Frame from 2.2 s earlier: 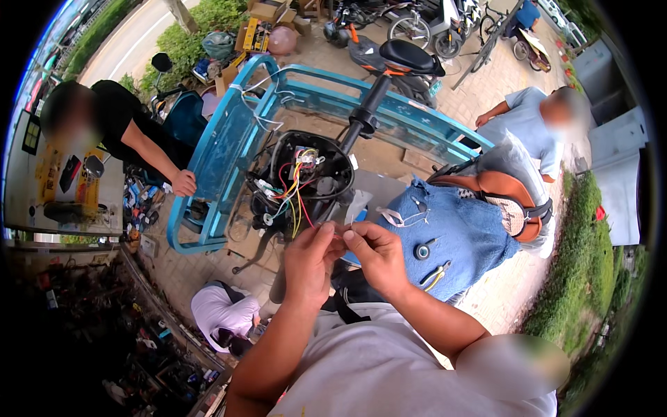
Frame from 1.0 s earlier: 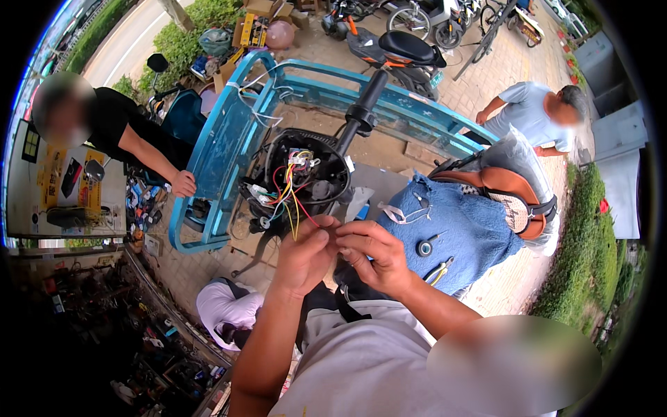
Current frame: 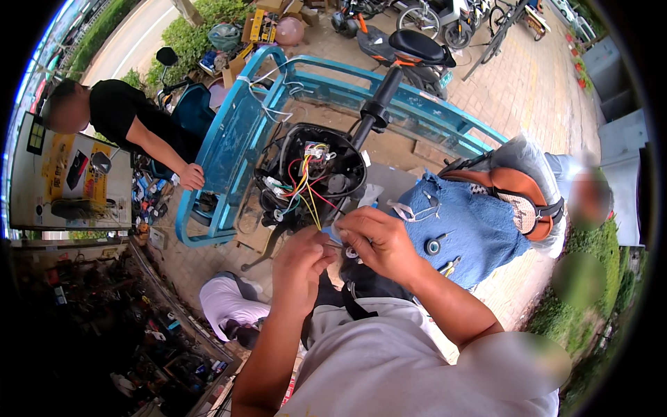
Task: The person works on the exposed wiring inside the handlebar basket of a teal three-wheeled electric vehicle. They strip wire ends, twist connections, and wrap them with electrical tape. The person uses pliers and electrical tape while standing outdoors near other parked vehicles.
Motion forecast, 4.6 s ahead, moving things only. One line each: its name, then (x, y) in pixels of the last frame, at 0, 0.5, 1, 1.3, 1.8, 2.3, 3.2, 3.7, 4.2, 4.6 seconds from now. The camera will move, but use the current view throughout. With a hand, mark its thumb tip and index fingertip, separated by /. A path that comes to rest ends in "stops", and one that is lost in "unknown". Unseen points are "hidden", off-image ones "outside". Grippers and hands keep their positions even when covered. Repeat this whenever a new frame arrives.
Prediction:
left hand: (313, 242)/(319, 227) (312, 234)/(316, 223) (320, 230)/(324, 227) (315, 228)/(321, 226) (315, 227)/(320, 226) (316, 234)/(315, 227) unknown
right hand: (346, 233)/(341, 225) (339, 229)/(333, 222) (337, 234)/(334, 226) (336, 234)/(333, 226) (336, 234)/(332, 226) (325, 224)/(323, 228) (311, 230)/(311, 231) (317, 232)/(318, 228) (326, 232)/(327, 231) (330, 230)/(329, 230)

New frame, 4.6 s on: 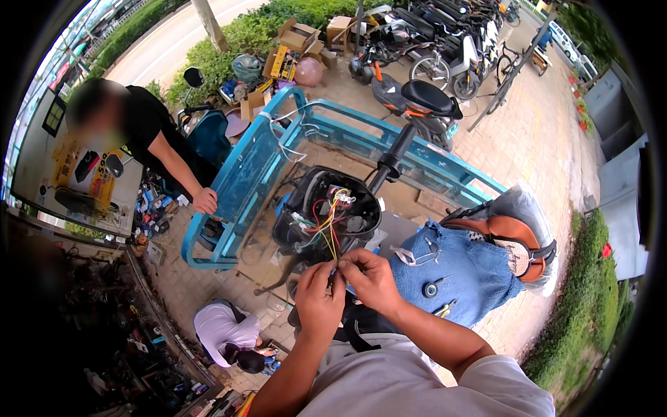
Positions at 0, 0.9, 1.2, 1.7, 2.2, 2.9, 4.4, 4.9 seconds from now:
left hand: (336, 272)/(333, 262) (330, 270)/(329, 266) (331, 264)/(334, 260) (320, 259)/(327, 259) (325, 265)/(333, 266) (340, 266)/(347, 257) (338, 272)/(342, 254) (338, 271)/(342, 253)
right hand: (342, 265)/(340, 265) (337, 267)/(337, 266) (342, 259)/(340, 260) (343, 266)/(339, 257) (351, 274)/(339, 261) (355, 268)/(351, 256) (356, 269)/(355, 256) (347, 271)/(349, 271)

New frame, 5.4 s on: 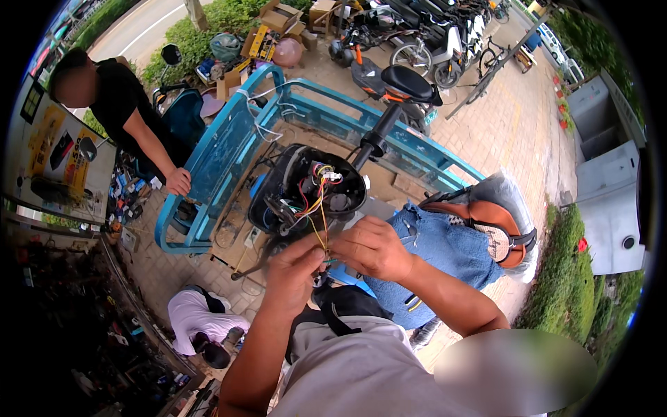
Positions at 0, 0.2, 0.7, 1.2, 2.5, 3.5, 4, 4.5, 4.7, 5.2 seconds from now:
black electrical tape roll: (426, 270) (426, 270) (426, 270) (426, 270) (426, 270) (401, 275) (381, 269) (354, 274) (358, 279) (361, 276)
bunch of yellow and red wires: (319, 224) (319, 223) (319, 224) (320, 226) (311, 223) (287, 222) (309, 227) (315, 231) stops
left hand: (320, 253)/(324, 233) (319, 254)/(323, 233) (318, 253)/(323, 234) (320, 254)/(321, 235) (313, 256)/(316, 251) (274, 253)/(277, 257) (331, 287)/(326, 269) (333, 287)/(331, 274) stops
right hand: (339, 254)/(334, 243) (334, 254)/(332, 247) (339, 251)/(337, 238) (333, 248)/(329, 255) (328, 250)/(321, 248) (392, 282)/(403, 276) (385, 286)/(383, 279) (354, 301)/(356, 284) (357, 304)/(357, 288) (364, 299)/(361, 283)

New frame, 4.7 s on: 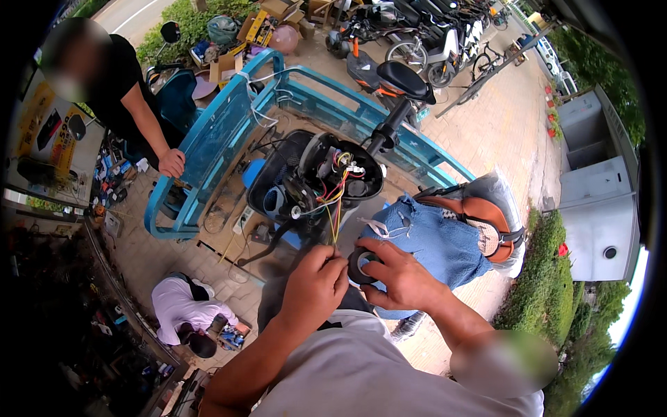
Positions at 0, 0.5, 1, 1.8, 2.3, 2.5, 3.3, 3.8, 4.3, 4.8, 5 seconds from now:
black electrical tape roll: (364, 266) (368, 263) (359, 252) (366, 259) (368, 238) (356, 232) (349, 240) (349, 241) (351, 243) (355, 253) (357, 249)
left hand: (344, 272)/(344, 263) (347, 269)/(345, 260) (344, 263)/(341, 256) (346, 268)/(346, 260) (327, 264)/(322, 253) (325, 255)/(320, 245) (327, 254)/(322, 237) (329, 256)/(330, 246) (330, 256)/(327, 245) (341, 261)/(337, 249) (341, 250)/(344, 239)
right hand: (369, 289)/(370, 273) (378, 283)/(375, 268) (375, 272)/(370, 256) (384, 271)/(374, 261) (387, 245)/(370, 240) (372, 239)/(359, 233) (354, 251)/(348, 237) (356, 251)/(344, 241) (354, 259)/(347, 242) (371, 262)/(353, 246) (372, 258)/(356, 242)

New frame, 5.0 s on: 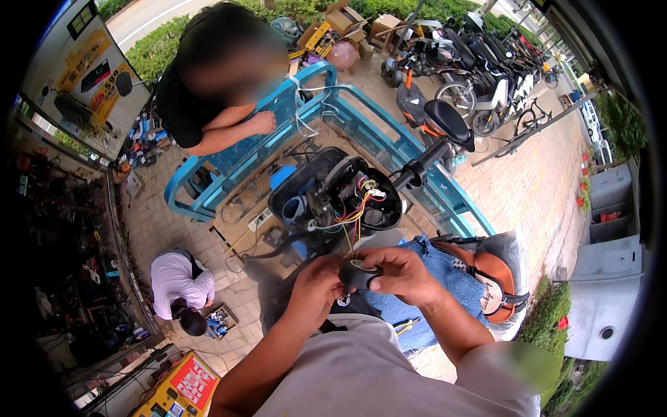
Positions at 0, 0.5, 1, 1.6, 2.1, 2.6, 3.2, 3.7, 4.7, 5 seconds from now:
black electrical tape roll: (360, 274) (367, 258) (358, 246) (349, 257) (366, 267) (358, 269) (346, 244) (349, 257) (367, 270) (357, 268)
bunch of yellow and red wires: (353, 231) (355, 220) (358, 216) (351, 224) (350, 230) (345, 222) (339, 209) (342, 222) stops
left hand: (344, 271)/(349, 261) (340, 252)/(344, 245) (339, 249)/(340, 240) (332, 243)/(340, 248) (345, 266)/(343, 264) (338, 258)/(335, 249) (314, 240)/(327, 245) (317, 239)/(332, 241) (345, 258)/(345, 252) (340, 255)/(341, 248)
right hand: (371, 286)/(360, 266) (369, 270)/(369, 252) (347, 262)/(367, 247) (365, 273)/(364, 256) (365, 278)/(371, 269) (369, 280)/(354, 264) (336, 258)/(352, 245) (354, 274)/(351, 248) (371, 283)/(363, 271) (369, 275)/(352, 265)

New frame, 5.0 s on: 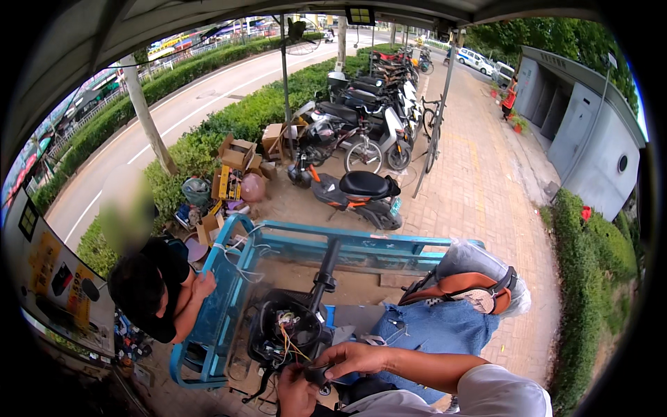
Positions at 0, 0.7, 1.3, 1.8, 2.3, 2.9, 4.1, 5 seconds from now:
black electrical tape roll: (317, 374) (308, 363) (320, 368) (329, 371) (333, 366) (323, 376) (359, 358) (387, 359)
left hand: (307, 370)/(306, 364) (289, 365)/(291, 363) (302, 368)/(307, 360) (310, 367)/(314, 362) (308, 368)/(312, 367) (307, 365)/(312, 368) (298, 375)/(305, 375) (305, 381)/(302, 369)
right hand: (327, 375)/(314, 373) (304, 369)/(310, 356) (323, 375)/(322, 370) (326, 382)/(327, 367) (327, 384)/(324, 358) (324, 388)/(319, 367) (361, 363)/(360, 354) (324, 377)/(324, 373)

